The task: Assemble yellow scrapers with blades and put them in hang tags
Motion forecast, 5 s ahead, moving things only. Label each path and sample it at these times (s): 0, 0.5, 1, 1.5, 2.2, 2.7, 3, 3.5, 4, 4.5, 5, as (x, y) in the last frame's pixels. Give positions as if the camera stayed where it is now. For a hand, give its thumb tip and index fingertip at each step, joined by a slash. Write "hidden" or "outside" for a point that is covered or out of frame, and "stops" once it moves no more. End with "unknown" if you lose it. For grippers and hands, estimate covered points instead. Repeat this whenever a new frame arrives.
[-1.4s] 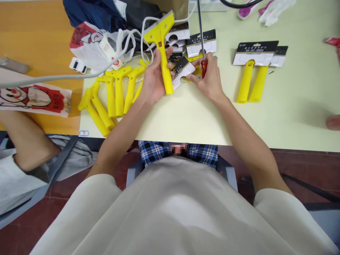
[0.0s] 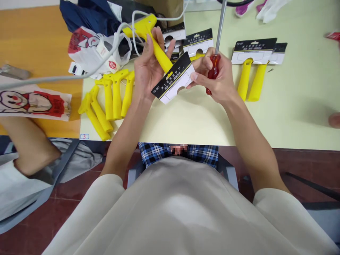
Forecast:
yellow scraper with blade: (154, 44) (164, 55) (166, 54) (165, 51) (173, 54) (187, 38) (216, 32) (206, 31) (178, 51) (172, 56) (193, 80)
red-handled screwdriver: (217, 51) (209, 55) (217, 52) (217, 52) (212, 55) (233, 48) (249, 46) (233, 48) (212, 59) (205, 62) (247, 42)
black and white hang tag: (174, 79) (179, 81) (188, 70) (190, 61) (189, 62) (200, 46) (220, 32) (208, 38) (180, 36) (165, 25) (197, 55)
left hand: (149, 41)/(151, 32) (162, 51)/(152, 21) (168, 43)/(143, 26) (168, 44)/(135, 14) (167, 43)/(164, 41) (145, 40)/(179, 50) (169, 50)/(194, 64) (193, 61)/(198, 60) unknown
right hand: (190, 78)/(206, 71) (186, 74)/(201, 72) (195, 61)/(206, 65) (192, 63)/(207, 68) (192, 69)/(189, 64) (198, 56)/(220, 58) (213, 46)/(232, 50) (196, 61)/(212, 53) (181, 81)/(199, 72) (180, 82)/(194, 77) (211, 46)/(229, 58)

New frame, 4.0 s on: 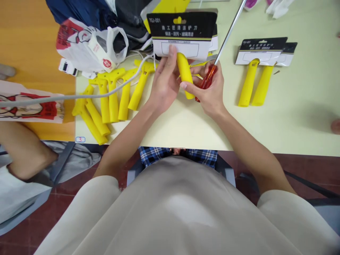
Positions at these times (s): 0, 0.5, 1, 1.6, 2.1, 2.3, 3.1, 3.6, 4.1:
yellow scraper with blade: (180, 51) (173, 57) (195, 84) (208, 73) (250, 70) (244, 74) (234, 95) stops
red-handled screwdriver: (217, 62) (209, 65) (258, 45) (287, 34) (336, 25) (321, 26) (299, 40) (263, 47) (253, 50)
black and white hang tag: (182, 35) (166, 22) (201, 59) (220, 39) (263, 44) (254, 50) (249, 50) stops
yellow scraper handle: (140, 85) (140, 85) (140, 85) (140, 85) (140, 85) (140, 85) (140, 85) (140, 85) (144, 77)
right hand: (182, 86)/(201, 74) (181, 88)/(196, 79) (217, 48)/(235, 60) (248, 28)/(266, 45) (282, 39)/(313, 31) (270, 45)/(310, 24) (286, 33)/(278, 45) (248, 55)/(247, 60) (233, 62)/(239, 63)

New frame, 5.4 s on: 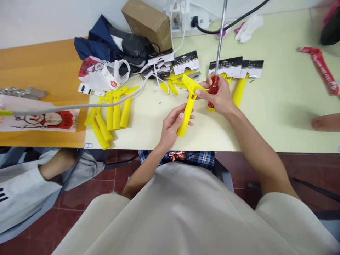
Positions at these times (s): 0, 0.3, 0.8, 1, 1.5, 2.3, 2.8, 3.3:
red-handled screwdriver: (217, 69) (230, 66) (235, 66) (231, 67) (225, 70) (201, 68) (194, 79) (201, 76)
yellow scraper handle: (189, 103) (201, 97) (206, 97) (202, 99) (196, 99) (189, 101) (181, 113) (186, 108)
metal scraper blade: hidden hidden hidden hidden hidden (167, 84) (175, 104) (182, 90)
yellow clamp plate: hidden hidden hidden hidden hidden (168, 66) (182, 95) (185, 82)
left hand: (185, 114)/(189, 105) (179, 99)/(178, 87) (184, 85)/(185, 78) (184, 84)/(186, 84) (175, 71)/(177, 75) (153, 63)/(159, 78) (176, 84)/(174, 90) (172, 76)/(176, 80)
right hand: (200, 93)/(207, 86) (204, 80)/(213, 76) (207, 73)/(220, 74) (205, 76)/(219, 78) (201, 80)/(214, 79) (182, 81)/(196, 76) (177, 84)/(189, 89) (181, 86)/(195, 84)

